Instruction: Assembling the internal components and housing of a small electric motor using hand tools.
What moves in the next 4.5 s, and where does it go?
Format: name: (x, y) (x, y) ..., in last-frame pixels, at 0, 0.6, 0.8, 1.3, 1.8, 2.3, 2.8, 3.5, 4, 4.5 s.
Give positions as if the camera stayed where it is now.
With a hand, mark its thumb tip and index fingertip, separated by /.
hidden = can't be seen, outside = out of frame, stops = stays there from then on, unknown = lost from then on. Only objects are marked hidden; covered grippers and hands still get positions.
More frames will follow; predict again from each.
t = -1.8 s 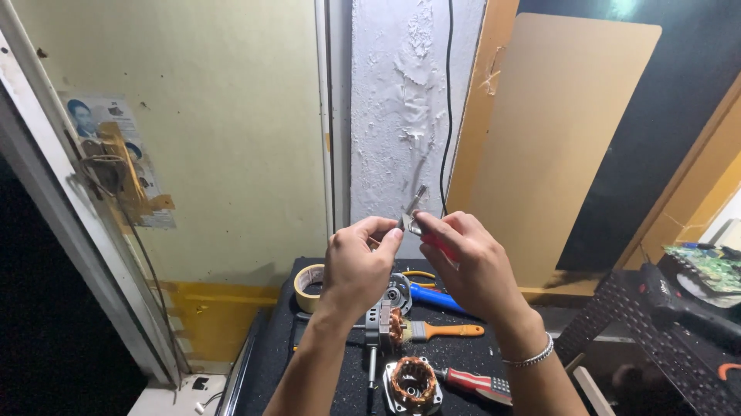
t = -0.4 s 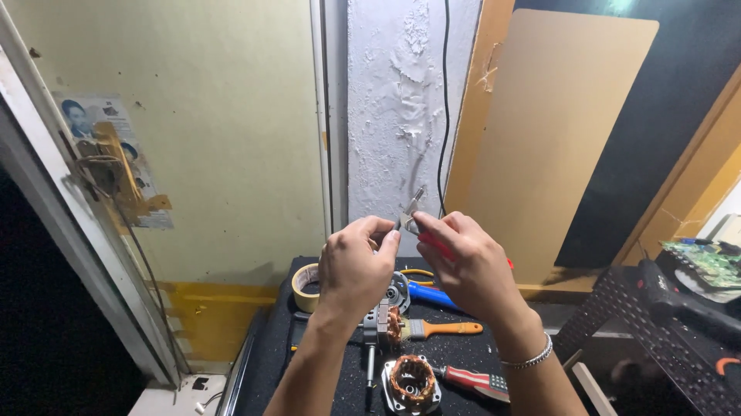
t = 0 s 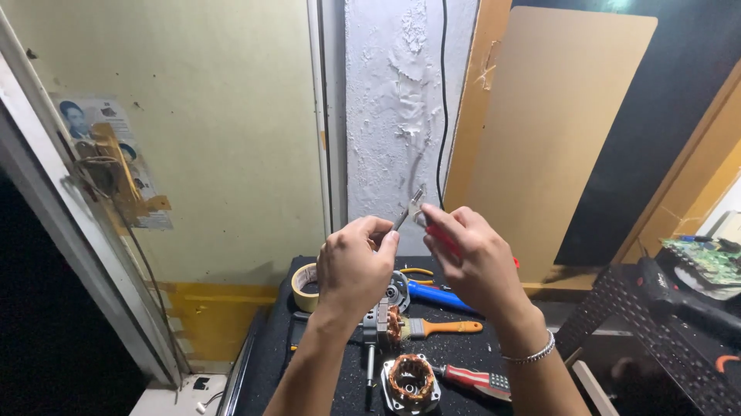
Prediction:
red-handled cutter tool: (448, 240) (439, 246) (442, 244) (446, 239) (448, 238) (449, 232) (441, 237) (457, 220) (441, 230) (441, 249)
left hand: (388, 236)/(394, 231) (385, 233)/(395, 234) (388, 234)/(398, 238) (392, 234)/(405, 240) (389, 232)/(405, 236) (392, 232)/(405, 237) (397, 234)/(401, 236) (399, 234)/(406, 238) (406, 242)/(415, 249) (401, 237)/(409, 245)
right hand: (425, 242)/(417, 211) (421, 243)/(412, 212) (422, 244)/(415, 212) (424, 240)/(416, 208) (425, 238)/(418, 208) (428, 232)/(423, 202) (423, 238)/(414, 209) (449, 225)/(435, 207) (439, 225)/(435, 220) (433, 228)/(422, 236)

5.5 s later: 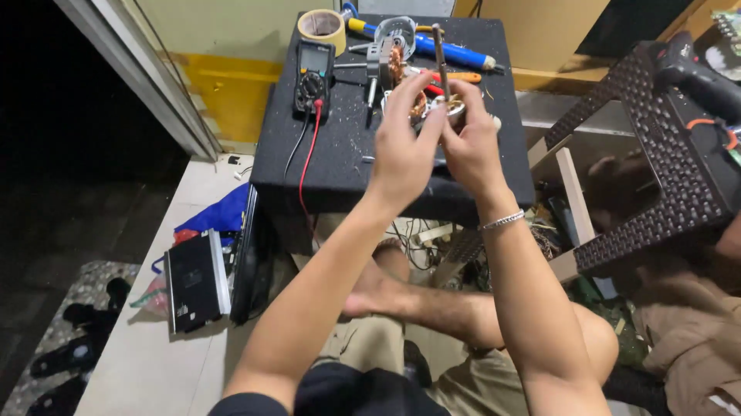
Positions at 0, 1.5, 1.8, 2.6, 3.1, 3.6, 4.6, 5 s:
motor rotor with long steel shaft: (447, 98) (504, 116) (504, 119) (505, 128) (378, 109) (359, 138) (383, 130) (403, 115)
red-handled cutter tool: (438, 89) (438, 89) (438, 89) (438, 89) (438, 89) (438, 89) (451, 96) (500, 69)
left hand: (441, 117)/(435, 86) (350, 385)/(355, 382) (348, 372)/(351, 366) (267, 269)/(278, 262) (359, 97)/(388, 95) (350, 111)/(364, 128) (384, 136)/(387, 143) (402, 125)/(394, 124)
right hand: (437, 115)/(445, 86) (493, 118)/(501, 107) (492, 120)/(499, 111) (508, 125)/(505, 128) (360, 127)/(374, 104) (455, 139)/(454, 121) (462, 111)/(472, 96) (498, 99)/(510, 83)

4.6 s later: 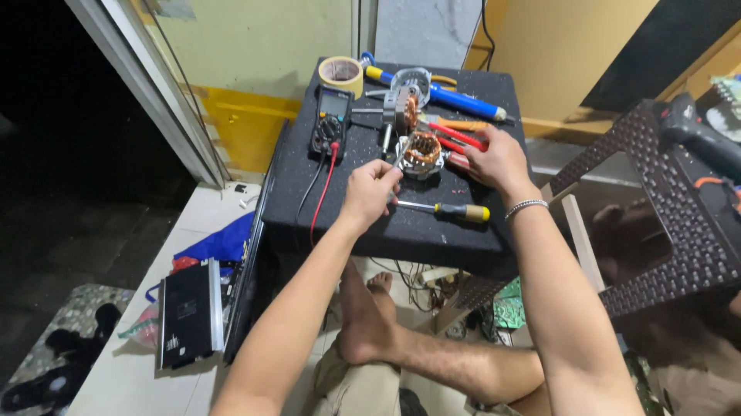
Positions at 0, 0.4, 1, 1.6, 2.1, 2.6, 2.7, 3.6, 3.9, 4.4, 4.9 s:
motor rotor with long steel shaft: (396, 168) (416, 154) (407, 161) stops
red-handled cutter tool: (459, 139) (506, 118) (462, 152) (457, 158) (460, 157) (455, 160) (458, 158) (465, 153) (464, 161) stops
left hand: (398, 173)/(400, 180) (415, 163)/(406, 163) (411, 167)/(403, 164) (416, 173)/(399, 155) (420, 176)/(398, 152) (420, 178)/(398, 153) (421, 177)/(398, 152) (408, 167)/(402, 162) (410, 168)/(404, 166) stops
right hand: (467, 152)/(476, 140) (503, 143)/(513, 130) (479, 170)/(475, 148) (471, 175)/(466, 156) (475, 178)/(469, 160) (472, 176)/(466, 157) (475, 173)/(469, 154) (478, 170)/(473, 151) (478, 175)/(473, 156) (481, 177)/(475, 159) (482, 179)/(478, 161)

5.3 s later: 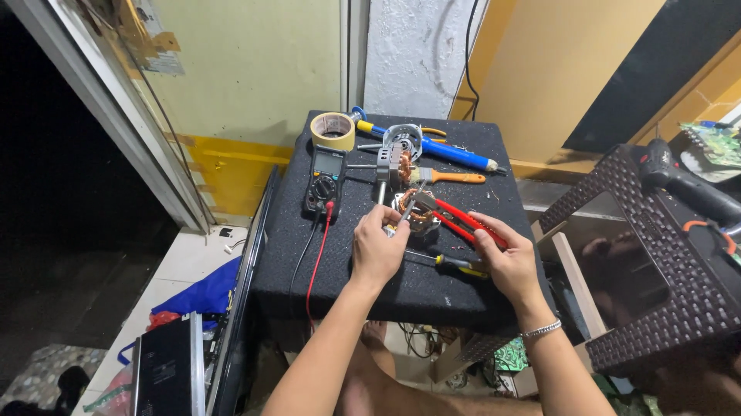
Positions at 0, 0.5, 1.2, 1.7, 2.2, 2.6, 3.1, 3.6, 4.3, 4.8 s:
red-handled cutter tool: (463, 221) (466, 219) (465, 219) (465, 220) (464, 221) (464, 219) (466, 219) (464, 219) (469, 215) (479, 202)
left hand: (405, 225)/(398, 223) (404, 225)/(400, 224) (403, 226)/(399, 224) (404, 226)/(399, 225) (405, 225)/(400, 224) (404, 225)/(399, 224) (403, 224)/(400, 223) (403, 224)/(399, 224) (412, 227)/(399, 222) (404, 230)/(390, 206)

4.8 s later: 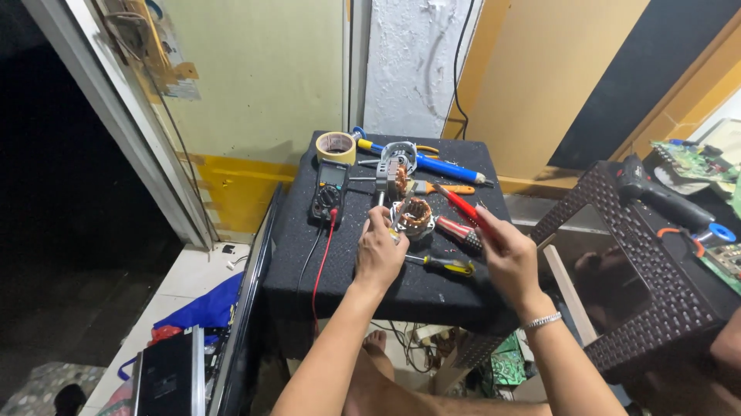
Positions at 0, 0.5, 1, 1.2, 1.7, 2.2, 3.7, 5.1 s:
red-handled cutter tool: (465, 208) (454, 206) (454, 207) (453, 208) (442, 223) (445, 209) (452, 215) (444, 229)
left hand: (400, 237)/(386, 215) (404, 239)/(388, 214) (403, 239)/(384, 215) (403, 239)/(385, 215) (410, 238)/(385, 214) (410, 239)/(390, 222) (382, 213)/(389, 222) (403, 219)/(376, 205)
right hand: (473, 235)/(470, 212) (464, 228)/(457, 207) (461, 229)/(457, 205) (465, 228)/(460, 204) (461, 233)/(457, 209) (457, 230)/(453, 207) (454, 228)/(451, 209) (452, 238)/(448, 219)

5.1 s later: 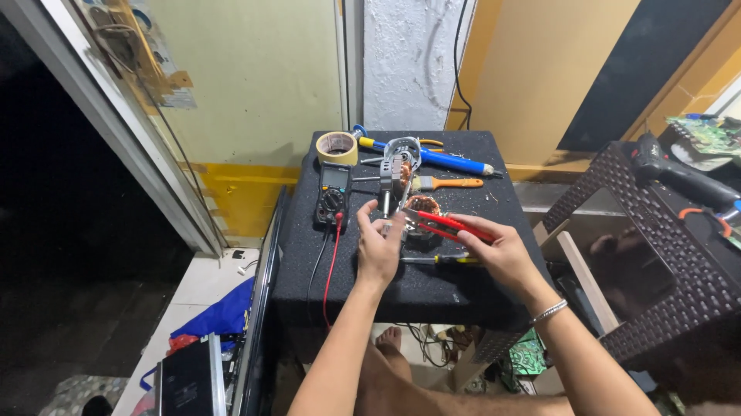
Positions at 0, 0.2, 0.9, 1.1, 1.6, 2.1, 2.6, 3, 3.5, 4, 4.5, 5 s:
red-handled cutter tool: (450, 226) (456, 216) (448, 226) (457, 216) (450, 226) (447, 224) (455, 217) (456, 215) (458, 208) (462, 206) (461, 210) (449, 229)
left hand: (406, 219)/(378, 205) (416, 236)/(379, 206) (415, 237)/(381, 210) (415, 236)/(383, 212) (415, 237)/(385, 214) (415, 236)/(386, 215) (415, 234)/(389, 216) (411, 230)/(392, 216) (415, 232)/(393, 217) (421, 238)/(393, 224) stops
right hand: (459, 235)/(454, 216) (460, 231)/(456, 211) (458, 233)/(455, 215) (459, 231)/(454, 213) (460, 230)/(454, 213) (462, 229)/(456, 211) (462, 227)/(459, 208) (460, 228)/(456, 210) (462, 226)/(458, 206) (464, 222)/(462, 203) (463, 224)/(458, 205) (461, 232)/(455, 216)

